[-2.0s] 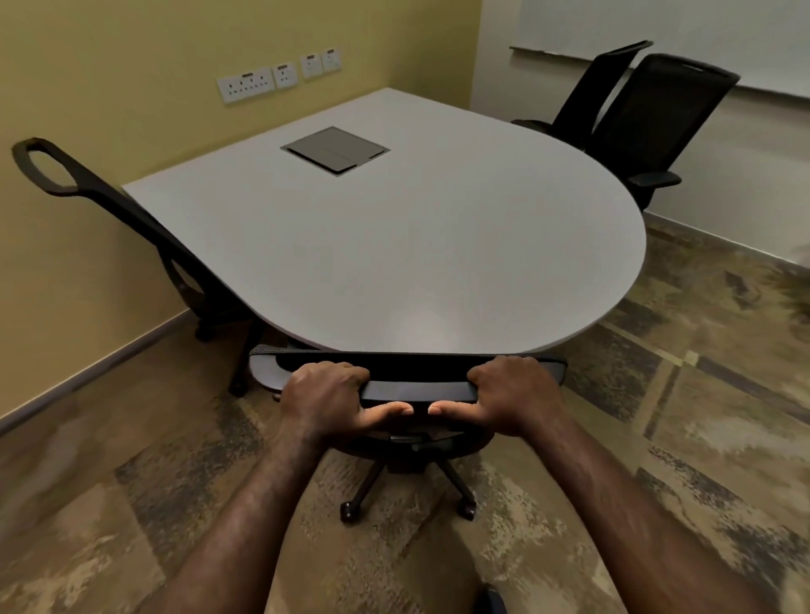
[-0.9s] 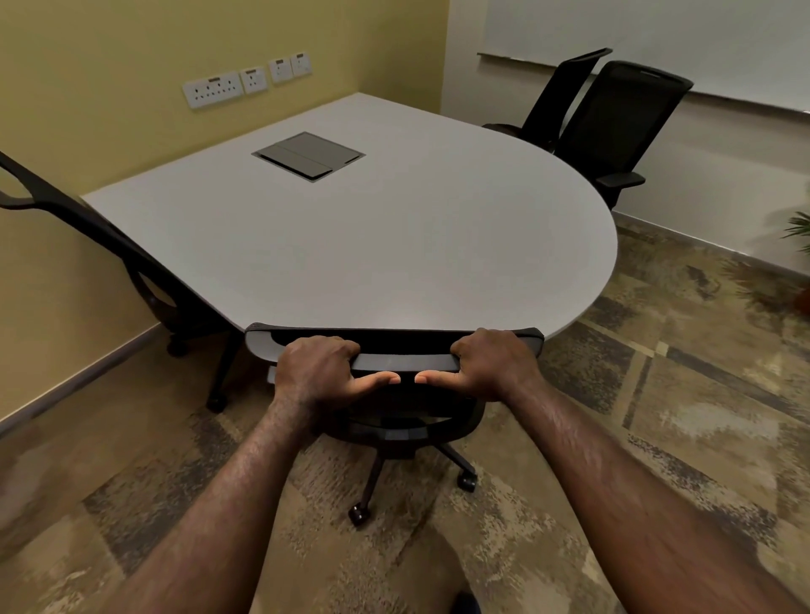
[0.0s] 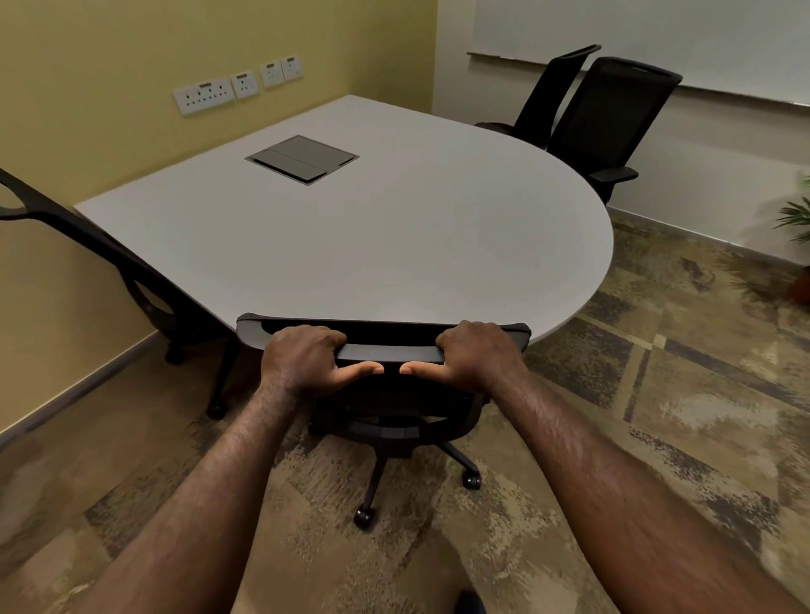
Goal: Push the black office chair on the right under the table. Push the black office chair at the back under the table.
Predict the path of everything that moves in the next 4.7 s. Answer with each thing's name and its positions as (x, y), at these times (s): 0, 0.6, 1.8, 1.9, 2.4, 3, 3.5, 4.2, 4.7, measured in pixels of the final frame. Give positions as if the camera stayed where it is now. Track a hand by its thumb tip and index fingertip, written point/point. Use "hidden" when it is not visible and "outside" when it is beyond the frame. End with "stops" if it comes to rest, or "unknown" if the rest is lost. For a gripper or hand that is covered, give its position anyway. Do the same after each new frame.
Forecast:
black office chair: (390, 395) (388, 413) (397, 392) (397, 392) (397, 392) (397, 392) hidden hidden hidden
left hand: (384, 364)/(325, 364) (386, 385)/(330, 379) (379, 364)/(350, 302) (389, 365)/(359, 294) (500, 341)/(465, 254) (750, 293)/(708, 218) outside/(787, 214) (772, 204)/(744, 176) (782, 177)/(750, 157)
right hand: (403, 367)/(454, 363) (406, 386)/(458, 378) (453, 372)/(483, 302) (463, 369)/(497, 294) (576, 340)/(623, 271) outside outside outside outside

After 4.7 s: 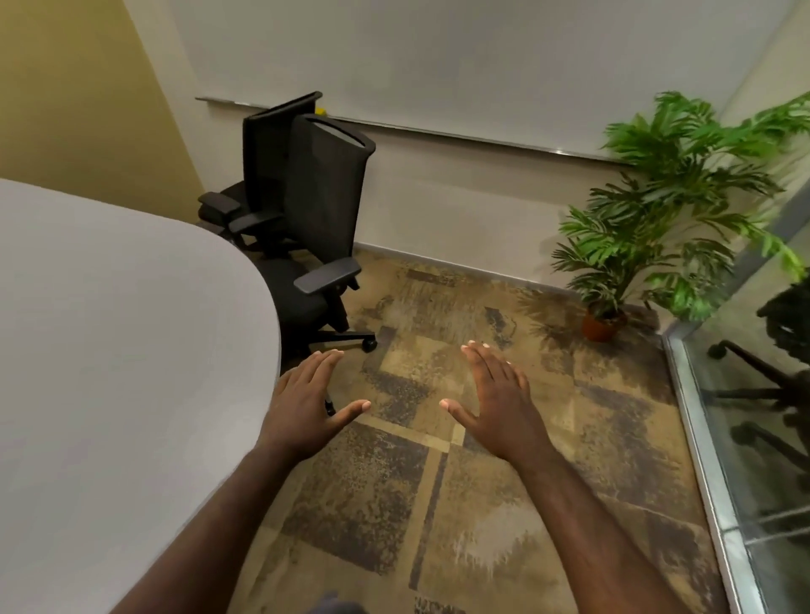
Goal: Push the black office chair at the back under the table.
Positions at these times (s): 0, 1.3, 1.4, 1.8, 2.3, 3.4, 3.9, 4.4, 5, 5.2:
black office chair: (310, 234) (310, 234) (310, 234) (310, 234) (319, 229) (321, 244) (322, 245) (325, 220) stops
left hand: (368, 401)/(341, 349) (342, 254)/(319, 249) (340, 255)/(317, 252) (324, 271)/(290, 283) (314, 277)/(312, 296) (318, 289)/(320, 301) (321, 289)/(319, 308) (322, 269)/(298, 277) (328, 199)/(299, 195) (336, 170)/(305, 164)
right hand: (443, 398)/(467, 343) (362, 252)/(357, 233) (358, 254)/(352, 235) (347, 275)/(333, 255) (345, 286)/(327, 270) (347, 300)/(329, 284) (346, 299)/(327, 280) (329, 254)/(317, 238) (338, 167)/(329, 147) (352, 145)/(342, 124)

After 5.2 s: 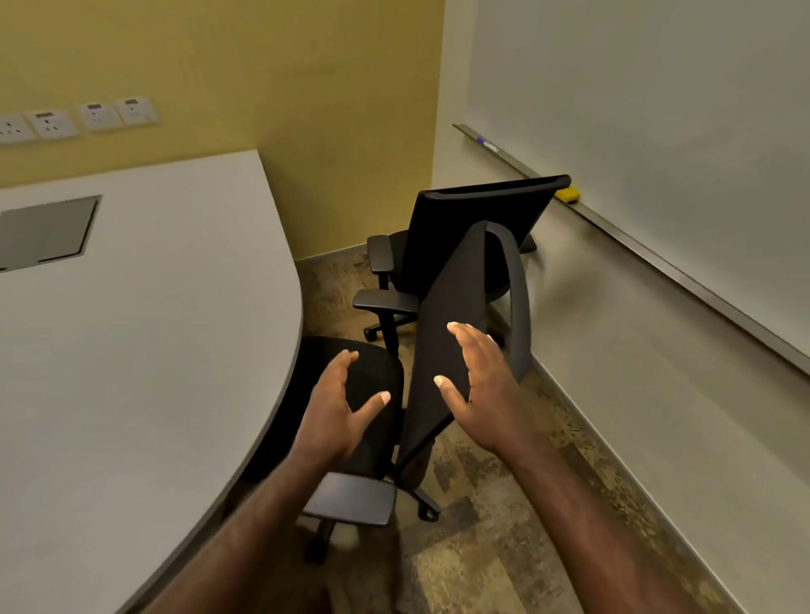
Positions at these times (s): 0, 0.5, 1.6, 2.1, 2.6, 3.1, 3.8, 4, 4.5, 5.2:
black office chair: (424, 373) (424, 373) (420, 366) (403, 362) (366, 356) (341, 359) (342, 356) (344, 359) (338, 366) (335, 381)
left hand: (386, 395)/(352, 350) (469, 350)/(418, 297) (535, 308)/(514, 322) (505, 318)/(497, 327) (438, 319)/(431, 329) (398, 311)/(392, 319) (402, 284)/(382, 326) (401, 288)/(382, 329) (395, 293)/(378, 334) (385, 315)/(362, 355)
right hand: (439, 375)/(453, 323) (565, 339)/(571, 278) (511, 267)/(494, 256) (481, 263)/(481, 262) (435, 256)/(437, 258) (396, 254)/(396, 254) (390, 261)/(393, 247) (389, 265)/(393, 248) (383, 267)/(385, 252) (392, 279)/(385, 264)

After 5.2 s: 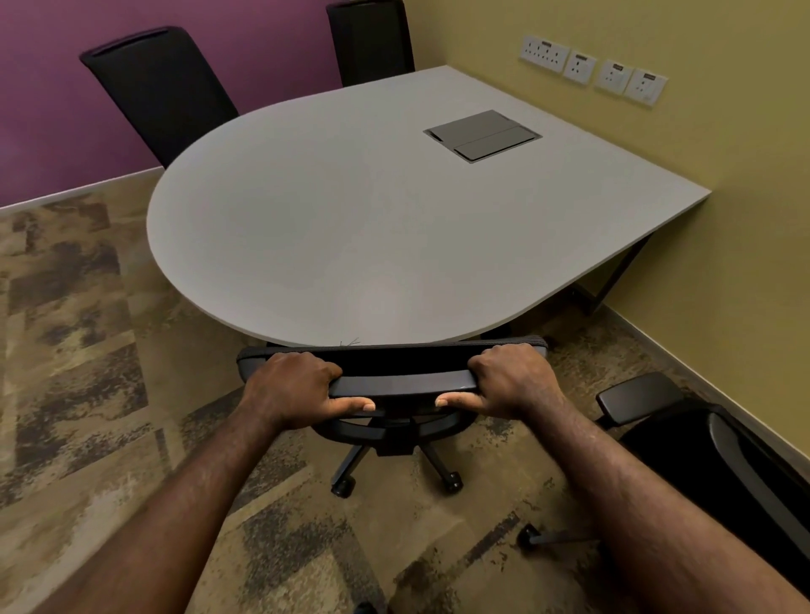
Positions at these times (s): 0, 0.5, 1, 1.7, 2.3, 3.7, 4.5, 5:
black office chair: (395, 395) (376, 396) (356, 388) (349, 376) (352, 374) (356, 381) (450, 358) (450, 358)
left hand: (370, 403)/(321, 393) (340, 397)/(290, 392) (309, 386)/(265, 377) (295, 365)/(255, 358) (300, 361)/(265, 352) (312, 380)/(274, 368) (350, 366)/(347, 309) (489, 381)/(491, 319)
right hand: (437, 398)/(488, 386) (405, 396)/(460, 388) (372, 385)/(430, 383) (357, 367)/(413, 366) (363, 359)/(419, 357) (374, 376)/(422, 363) (417, 363)/(461, 300) (578, 394)/(647, 344)

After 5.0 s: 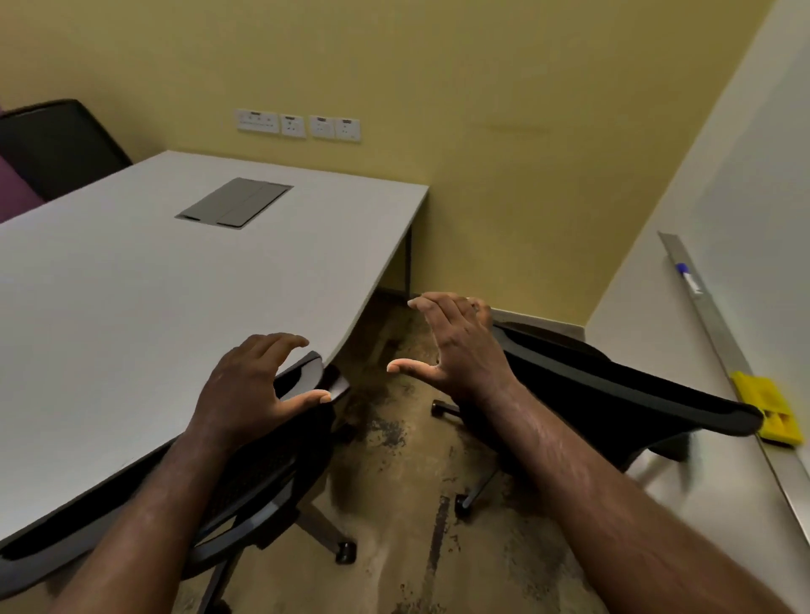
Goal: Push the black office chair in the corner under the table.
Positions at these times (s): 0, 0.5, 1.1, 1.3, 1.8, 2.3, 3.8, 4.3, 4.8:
black office chair: (582, 399) (582, 399) (595, 395) (596, 394) (588, 383) (579, 373) (508, 286) (519, 285) (527, 274)
left hand: (327, 391)/(307, 344) (486, 363)/(468, 314) (581, 395)/(565, 355) (588, 394)/(553, 372) (584, 387)/(539, 370) (579, 380)/(533, 366) (542, 279)/(511, 287) (550, 280)/(519, 289) (536, 260)/(514, 260)
right hand: (391, 359)/(414, 302) (552, 352)/(579, 311) (657, 411)/(679, 395) (651, 417)/(677, 410) (653, 419)/(665, 416) (647, 400)/(657, 395) (587, 293)/(588, 286) (588, 290)/(590, 281) (579, 262)/(588, 254)

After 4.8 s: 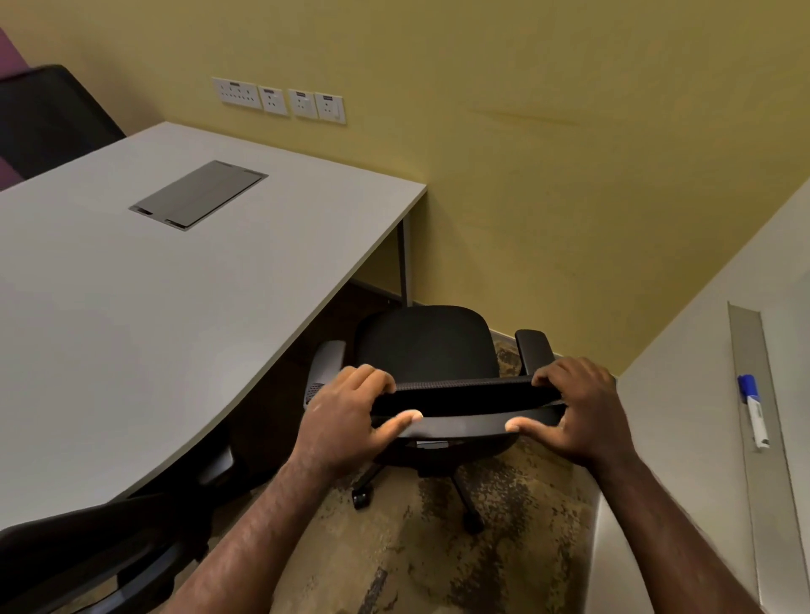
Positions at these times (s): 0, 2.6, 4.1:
black office chair: (437, 399) (396, 377) (397, 373)
left hand: (416, 409)/(392, 393) (323, 389)/(308, 369) (344, 389)/(310, 373)
right hand: (505, 416)/(536, 390) (305, 360)/(349, 350) (303, 352)/(335, 350)

